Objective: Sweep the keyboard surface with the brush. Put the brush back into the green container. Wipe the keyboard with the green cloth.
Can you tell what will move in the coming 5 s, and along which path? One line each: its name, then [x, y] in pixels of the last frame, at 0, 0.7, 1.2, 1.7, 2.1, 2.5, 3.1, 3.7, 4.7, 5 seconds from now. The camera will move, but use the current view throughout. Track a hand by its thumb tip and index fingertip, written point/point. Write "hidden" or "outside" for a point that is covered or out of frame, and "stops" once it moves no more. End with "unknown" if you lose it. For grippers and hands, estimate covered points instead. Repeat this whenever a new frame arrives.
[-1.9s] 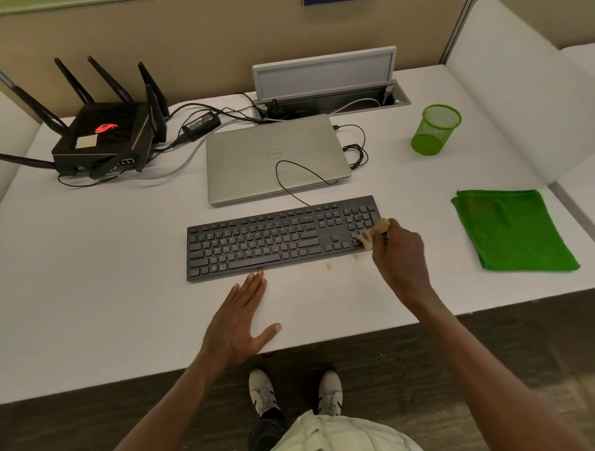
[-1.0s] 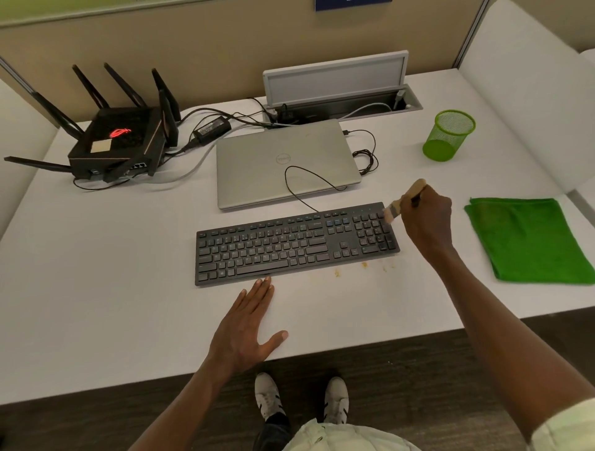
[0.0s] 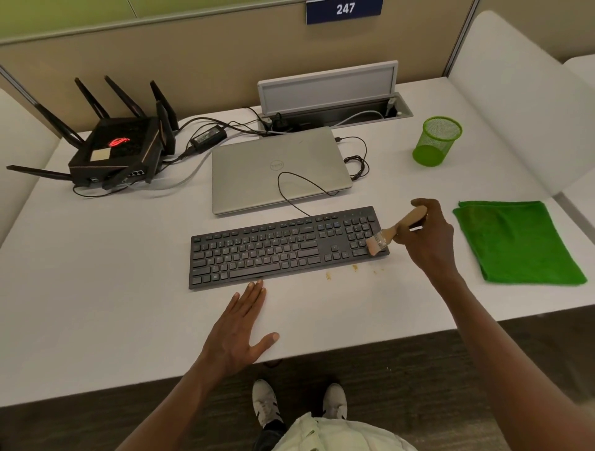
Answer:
wooden-handled paintbrush: [396, 231] [419, 214] [422, 203] [412, 205] [413, 197] stops
green cloth: [518, 243] [518, 243] [518, 243] [518, 243] [518, 243] [518, 243] [518, 243] [518, 242] [426, 205] [372, 212]
left hand: [277, 330]/[262, 288] [348, 270]/[321, 227] [375, 238]/[347, 201] [369, 237]/[347, 198] [365, 237]/[345, 198] [370, 235]/[351, 196] [418, 236]/[393, 197] [428, 240]/[401, 202] [360, 224]/[338, 201] [346, 190]/[335, 200]
right hand: [402, 229]/[410, 207] [428, 218]/[437, 203] [432, 209]/[445, 200] [422, 209]/[420, 220] [420, 201]/[421, 209] [425, 198]/[426, 206] [514, 224]/[532, 221] [504, 229]/[551, 233] [438, 176]/[425, 175] [395, 176]/[379, 181]

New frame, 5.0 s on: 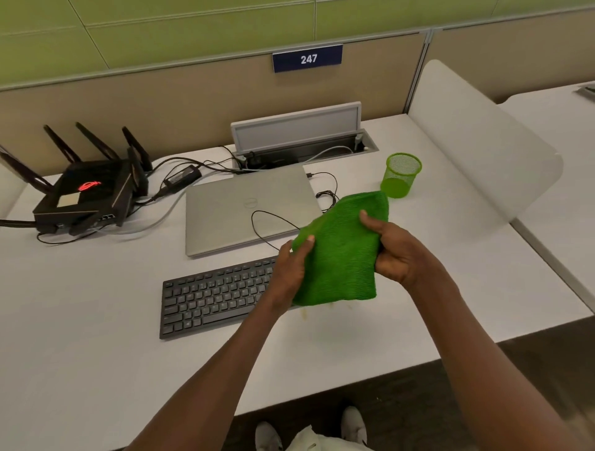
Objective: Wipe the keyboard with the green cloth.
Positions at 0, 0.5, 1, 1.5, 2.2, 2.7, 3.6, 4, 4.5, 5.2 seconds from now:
green cloth: [340, 252] [324, 255] [325, 257] [337, 227] [316, 265] [308, 268] [253, 279] [273, 280] [229, 287] [192, 303]
left hand: [314, 232]/[306, 239] [302, 260]/[289, 238] [299, 245]/[296, 235] [271, 238]/[257, 221] [198, 284]/[173, 273] [200, 286]/[176, 274] [186, 295]/[179, 295] [179, 301]/[171, 289] [163, 311]/[169, 299] [141, 304]/[140, 291]
right hand: [358, 217]/[345, 221] [344, 250]/[359, 203] [338, 263]/[342, 247] [349, 238]/[348, 222] [287, 267]/[305, 243] [283, 273]/[295, 245] [226, 285]/[242, 255] [248, 287]/[264, 258] [202, 296]/[218, 264] [165, 325]/[166, 292]

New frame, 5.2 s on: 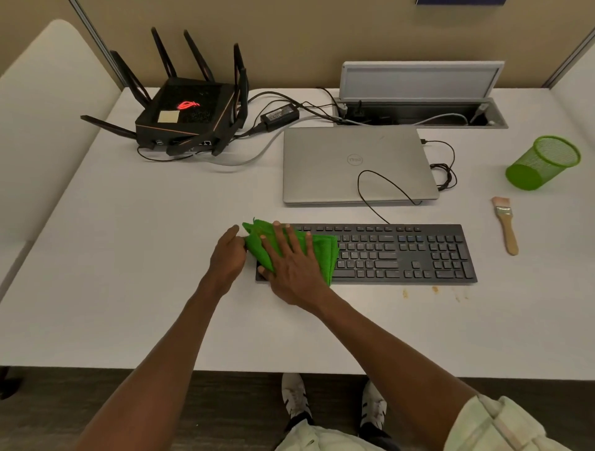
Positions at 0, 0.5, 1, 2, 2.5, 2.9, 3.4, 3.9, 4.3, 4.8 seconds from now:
green cloth: [293, 253] [301, 272] [313, 269] [302, 236] [388, 242] [346, 248] [449, 245] [420, 251] [396, 243] [387, 254]
left hand: [242, 242]/[237, 227] [249, 234]/[255, 231] [254, 240]/[246, 225] [251, 255]/[238, 235] [269, 259]/[253, 238] [268, 261]/[253, 239] [266, 260]/[252, 239] [267, 259]/[253, 238] [285, 249]/[272, 226] [351, 244]/[338, 218]
right hand: [261, 268]/[264, 235] [285, 302]/[269, 270] [299, 296]/[286, 264] [276, 248]/[281, 218] [356, 241]/[373, 217] [316, 256]/[325, 226] [416, 241]/[429, 219] [388, 248]/[398, 223] [407, 213]/[385, 230] [393, 243]/[388, 234]

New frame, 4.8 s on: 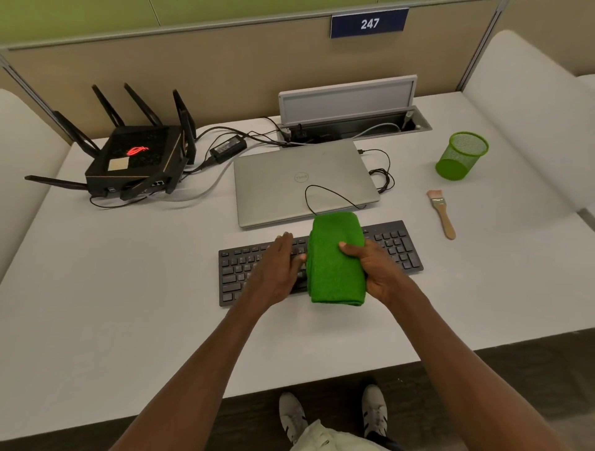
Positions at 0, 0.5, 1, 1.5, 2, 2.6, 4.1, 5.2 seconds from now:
green cloth: [336, 259] [366, 260] [375, 262] [430, 253] [485, 273] [450, 273] [362, 280] [225, 296]
black keyboard: [319, 262] [319, 262] [316, 264] [314, 254] [316, 243] [314, 235] [317, 233] [323, 233]
left hand: [302, 254]/[289, 233] [295, 298]/[272, 236] [284, 299]/[279, 242] [278, 279]/[279, 247] [275, 260]/[282, 240] [271, 247]/[286, 240] [275, 242]/[288, 238] [276, 241]/[287, 236]
right hand: [337, 247]/[335, 240] [368, 248]/[363, 238] [380, 249]/[375, 238] [438, 242]/[432, 229] [485, 267]/[493, 255] [420, 266]/[433, 245] [337, 270]/[347, 256] [208, 316]/[193, 298]

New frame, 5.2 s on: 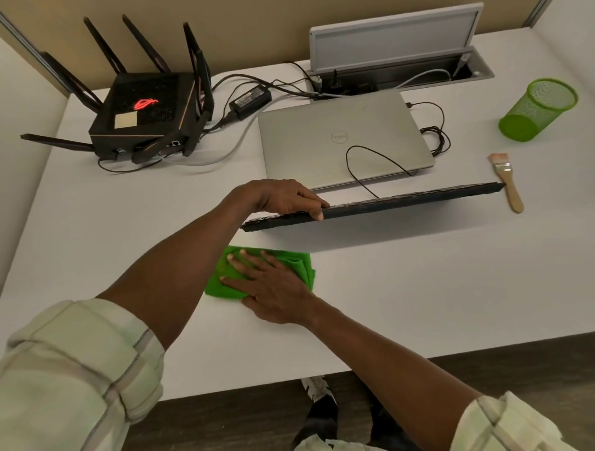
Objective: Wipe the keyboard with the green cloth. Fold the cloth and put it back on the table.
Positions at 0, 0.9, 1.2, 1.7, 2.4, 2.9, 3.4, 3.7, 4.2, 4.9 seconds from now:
green cloth: [260, 274] [312, 315] [331, 320] [360, 333] [373, 362] [370, 435] outside [394, 440] [428, 396] [545, 284]
black keyboard: [374, 206] [375, 214] [373, 223] [367, 237] [362, 241] stops
left hand: [322, 215]/[330, 208] [326, 232]/[332, 213] [323, 255]/[330, 218] [323, 278]/[327, 229] [331, 281]/[327, 240] [319, 288]/[325, 255] [331, 298]/[339, 268] [367, 325]/[354, 317] [404, 316]/[391, 305] [493, 225]/[486, 233]
right hand: [243, 296]/[225, 276] [312, 335]/[284, 332] [330, 343]/[302, 339] [352, 353]/[323, 348] [351, 375]/[326, 353] [357, 401]/[334, 382] [369, 398]/[358, 396] [400, 386]/[380, 372] [451, 348]/[421, 336] [560, 312]/[535, 287]

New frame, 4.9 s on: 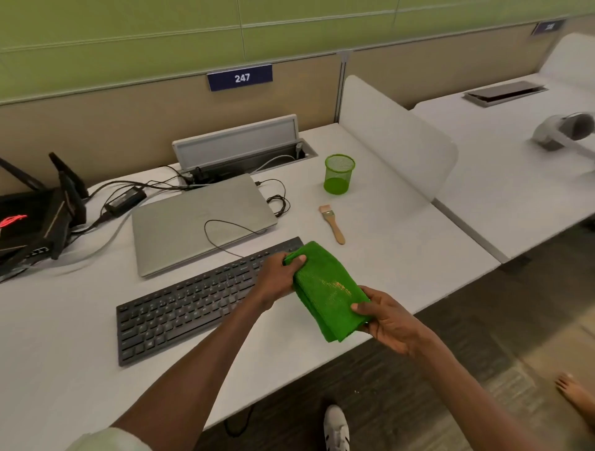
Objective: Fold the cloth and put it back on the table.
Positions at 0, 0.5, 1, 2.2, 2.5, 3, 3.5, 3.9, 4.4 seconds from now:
wooden-handled paintbrush: [332, 224] [332, 224] [332, 224] [332, 224] [332, 224] [334, 223] [342, 193] [353, 157] [344, 168]
green cloth: [328, 290] [387, 252] [410, 225] stops
left hand: [303, 257]/[303, 264] [351, 230]/[354, 219] [373, 222]/[384, 203] [336, 234]/[322, 215] [313, 233]/[298, 214] [301, 232]/[286, 214] [302, 225]/[288, 207] [304, 217]/[290, 199] [298, 219]/[284, 200]
right hand: [352, 308]/[342, 295] [406, 267]/[401, 258] [426, 242]/[422, 233] [381, 229]/[385, 238] [348, 230]/[351, 232] [337, 230]/[346, 234] [353, 200]/[353, 201] [365, 154]/[361, 154] [351, 160]/[351, 155]

